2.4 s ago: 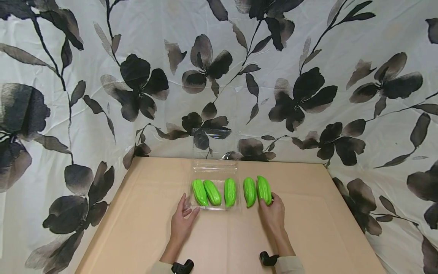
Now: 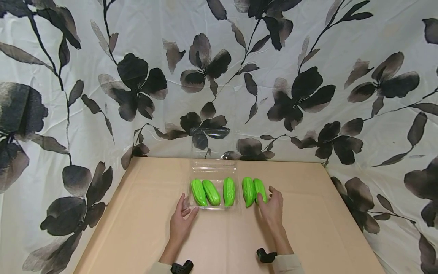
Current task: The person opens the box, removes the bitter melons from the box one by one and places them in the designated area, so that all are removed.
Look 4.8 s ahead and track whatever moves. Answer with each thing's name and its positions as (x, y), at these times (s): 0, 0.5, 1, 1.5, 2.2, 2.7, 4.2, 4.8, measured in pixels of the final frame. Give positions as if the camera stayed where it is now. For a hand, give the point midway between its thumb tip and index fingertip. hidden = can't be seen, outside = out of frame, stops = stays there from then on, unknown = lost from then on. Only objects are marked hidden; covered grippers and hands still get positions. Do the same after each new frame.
right hand: (264, 192) (255, 192) (245, 190) (235, 190) (229, 190) (226, 192) stops

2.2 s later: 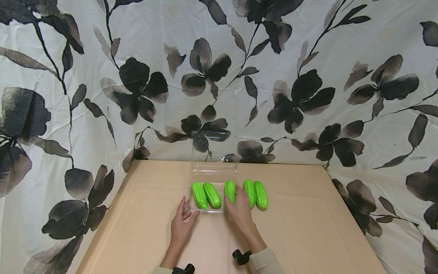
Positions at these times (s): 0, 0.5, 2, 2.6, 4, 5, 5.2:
green bitter melon: (230, 193) (229, 193) (224, 192) (225, 191) (239, 187) (259, 186) (262, 188)
right hand: (230, 192) (227, 194) (225, 197) (226, 196) (239, 192) (260, 192) (264, 194)

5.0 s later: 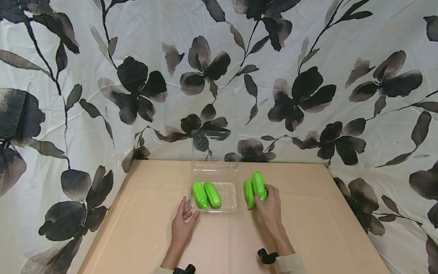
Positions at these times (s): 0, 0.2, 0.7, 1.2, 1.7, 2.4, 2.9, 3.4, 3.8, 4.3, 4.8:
green bitter melon: (259, 186) (263, 187) (272, 189) (274, 191) (274, 192) stops
right hand: (261, 192) (265, 193) (274, 195) (276, 197) (277, 198) (277, 198) (277, 198) (278, 198) (278, 196) (276, 193) (271, 190)

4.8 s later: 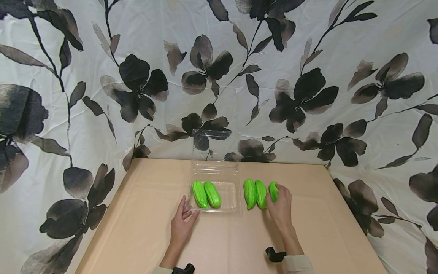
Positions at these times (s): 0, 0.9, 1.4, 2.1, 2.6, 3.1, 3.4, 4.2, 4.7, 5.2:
right hand: (271, 191) (264, 190) (259, 190) (253, 191) (248, 193) (245, 194) (243, 194) (243, 196) (240, 195) (235, 193)

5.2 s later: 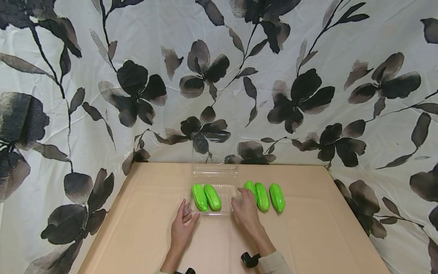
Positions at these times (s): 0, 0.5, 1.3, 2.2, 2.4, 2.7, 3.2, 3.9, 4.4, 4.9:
right hand: (234, 195) (227, 196) (221, 198) (219, 200) (218, 201) (219, 200) (218, 201) (215, 202) stops

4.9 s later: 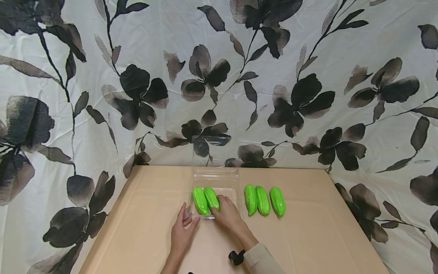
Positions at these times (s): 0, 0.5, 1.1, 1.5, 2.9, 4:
green bitter melon: (211, 199) (212, 199) (212, 200) (212, 200) (213, 198) (221, 193)
right hand: (214, 204) (215, 205) (215, 205) (215, 205) (216, 203) (223, 200)

